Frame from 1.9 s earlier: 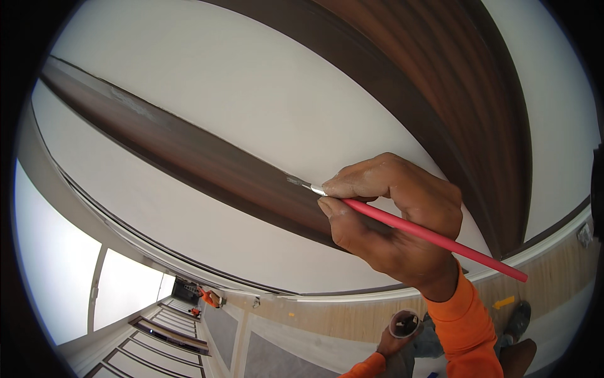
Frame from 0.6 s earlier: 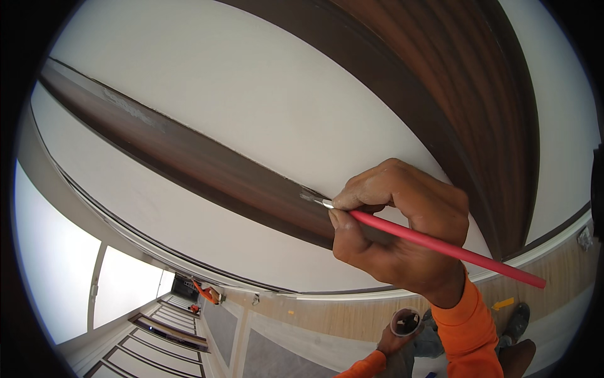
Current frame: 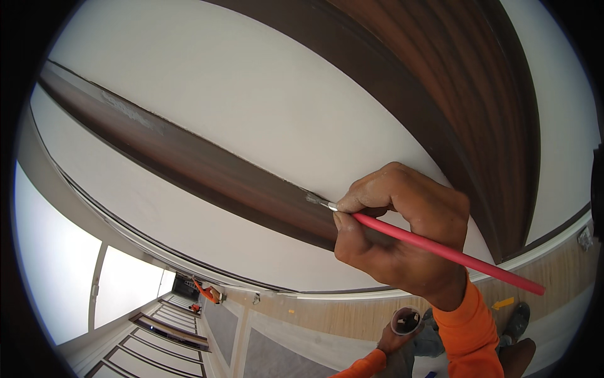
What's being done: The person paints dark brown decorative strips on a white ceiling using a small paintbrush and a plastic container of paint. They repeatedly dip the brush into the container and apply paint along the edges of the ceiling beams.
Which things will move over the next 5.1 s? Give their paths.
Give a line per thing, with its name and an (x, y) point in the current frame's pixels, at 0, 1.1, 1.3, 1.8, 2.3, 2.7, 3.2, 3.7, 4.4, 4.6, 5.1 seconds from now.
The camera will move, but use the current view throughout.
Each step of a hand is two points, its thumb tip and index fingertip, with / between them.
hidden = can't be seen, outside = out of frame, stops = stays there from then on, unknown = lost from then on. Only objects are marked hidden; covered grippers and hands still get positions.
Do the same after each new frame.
small red-handled paintbrush: (427, 245) (474, 301) (478, 297) (498, 288) (515, 296) (524, 340) outside outside hidden hidden hidden
clear plastic cup of dark paint: (406, 322) (409, 309) (406, 308) (413, 316) (420, 323) (426, 330) (421, 339) (417, 341) outside outside outside
left hand: (415, 331)/(406, 312) (428, 315)/(414, 297) (429, 316)/(415, 297) (429, 319)/(416, 299) (435, 325)/(422, 303) (435, 341)/(424, 313) (432, 347)/(422, 321) (431, 356)/(423, 329) outside/(414, 363) outside outside
right hand: (345, 212)/(351, 205) (431, 325)/(430, 320) (437, 325)/(438, 318) (464, 312)/(465, 306) (485, 316)/(487, 311) (492, 350)/(495, 341) outside outside unknown

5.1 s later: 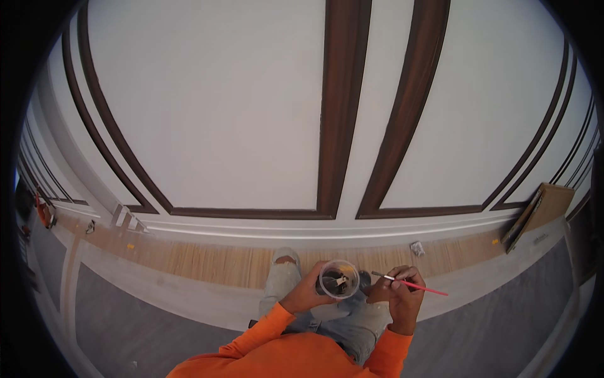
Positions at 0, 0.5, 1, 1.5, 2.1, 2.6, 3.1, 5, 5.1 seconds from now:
small red-handled paintbrush: (410, 284) (389, 265) (402, 274) (403, 270) (402, 277) (412, 279) (412, 269) (327, 304) (328, 304)
clear plastic cup of dark paint: (338, 280) (322, 263) (331, 275) (333, 272) (337, 277) (336, 280) (329, 284) (306, 301) (306, 301)
left hand: (338, 304)/(334, 270) (338, 273)/(328, 248) (331, 294)/(330, 259) (333, 293)/(331, 256) (336, 299)/(337, 260) (337, 302)/(338, 262) (337, 307)/(330, 267) (307, 316)/(300, 277) (307, 316)/(300, 277)
right hand: (393, 281)/(397, 277) (377, 270)/(376, 266) (379, 270)/(388, 264) (382, 269)/(389, 259) (391, 275)/(392, 275) (406, 278)/(403, 277) (406, 270)/(403, 268) (308, 307)/(308, 298) (308, 306)/(308, 298)

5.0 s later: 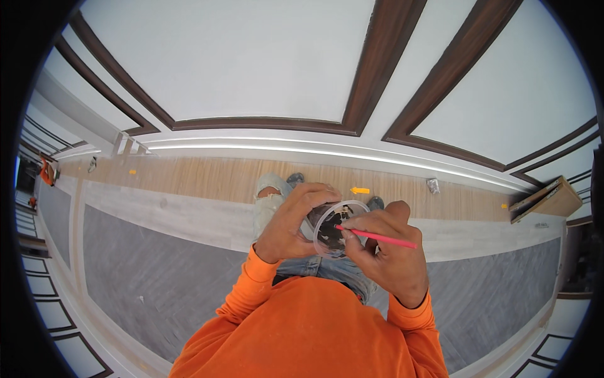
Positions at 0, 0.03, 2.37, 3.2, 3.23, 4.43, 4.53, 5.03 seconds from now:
small red-handled paintbrush: (372, 236) (372, 237) (445, 105) (530, 71) (530, 69) (454, 15) (445, 21) (414, 47)
clear plastic cup of dark paint: (340, 229) (340, 229) (282, 180) (290, 168) (288, 168) (336, 158) (339, 161) (341, 162)
left hand: (337, 247)/(337, 198) (338, 247)/(338, 198) (299, 185)/(286, 164) (300, 179)/(286, 161) (298, 178)/(284, 160) (341, 173)/(337, 147) (341, 174)/(339, 150) (342, 174)/(342, 152)
right hand: (347, 238)/(350, 227) (347, 237)/(350, 226) (445, 107)/(450, 96) (540, 80)/(533, 63) (538, 77)/(532, 62) (442, 10)/(442, 4) (434, 14)/(434, 9) (402, 37)/(404, 36)

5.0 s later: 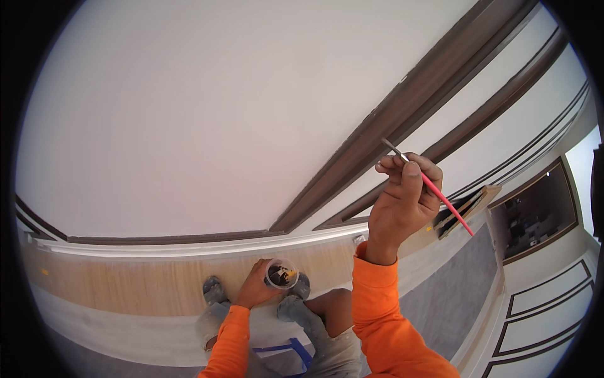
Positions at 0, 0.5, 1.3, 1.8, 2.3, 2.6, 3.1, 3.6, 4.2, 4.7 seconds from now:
small red-handled paintbrush: (430, 185) (411, 181) (413, 182) (418, 186) (425, 183) (432, 188) (438, 185) (438, 183) (436, 191) (453, 177)
right hand: (413, 164)/(412, 158) (386, 157)/(391, 156) (386, 156)/(392, 155) (389, 154)/(396, 153) (395, 147)/(405, 147) (396, 143)/(409, 144) (398, 134)/(411, 135) (395, 133)/(405, 132) (391, 140)/(400, 139) (416, 127)/(429, 125)

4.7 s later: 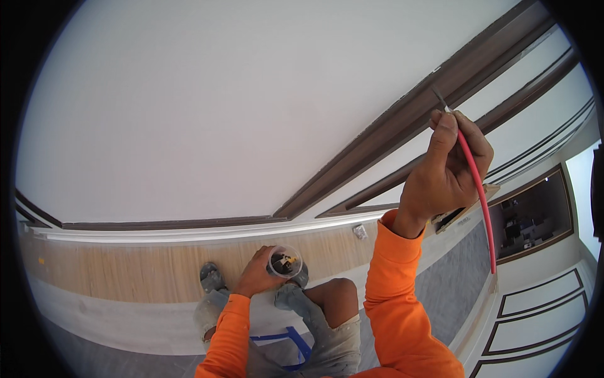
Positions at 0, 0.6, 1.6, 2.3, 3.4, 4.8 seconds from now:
small red-handled paintbrush: (475, 173) (486, 183) (433, 209) (353, 230) (349, 225) (341, 228)
right hand: (442, 119)/(456, 119) (454, 124)/(466, 125) (413, 184)/(417, 180) (323, 205)/(327, 202) (325, 197)/(325, 196) (316, 202)/(315, 200)

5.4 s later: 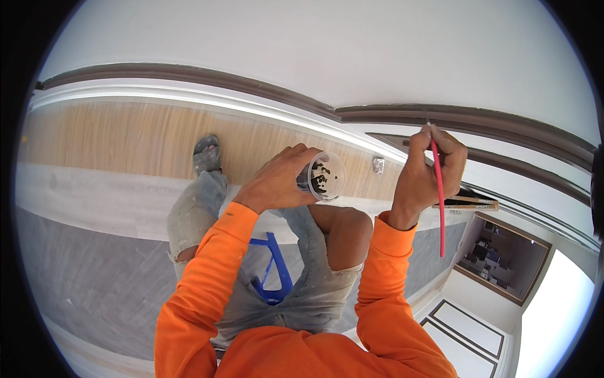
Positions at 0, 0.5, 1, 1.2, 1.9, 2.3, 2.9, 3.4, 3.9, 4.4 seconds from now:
small red-handled paintbrush: (440, 182) (428, 173) (428, 175) (422, 171) (437, 182) (389, 204) (349, 205) (322, 190) (314, 184) (313, 184)
clear plastic cup of dark paint: (322, 176) (321, 176) (322, 176) (322, 177) (320, 175) (306, 166) (301, 167) (294, 168) (295, 170) (296, 172)
left hand: (316, 196)/(322, 157) (316, 196)/(321, 157) (316, 196)/(319, 156) (316, 195)/(318, 156) (314, 195)/(316, 153) (304, 189)/(305, 146) (296, 185)/(304, 144) (291, 181)/(299, 143) (290, 180)/(300, 144) (291, 181)/(303, 147)
right hand: (424, 130)/(430, 129) (414, 128)/(419, 128) (407, 126)/(414, 126) (404, 126)/(409, 124) (409, 140)/(416, 139) (362, 190)/(363, 186) (323, 192)/(327, 186) (304, 183)/(308, 173) (300, 179)/(300, 170) (298, 180)/(300, 171)

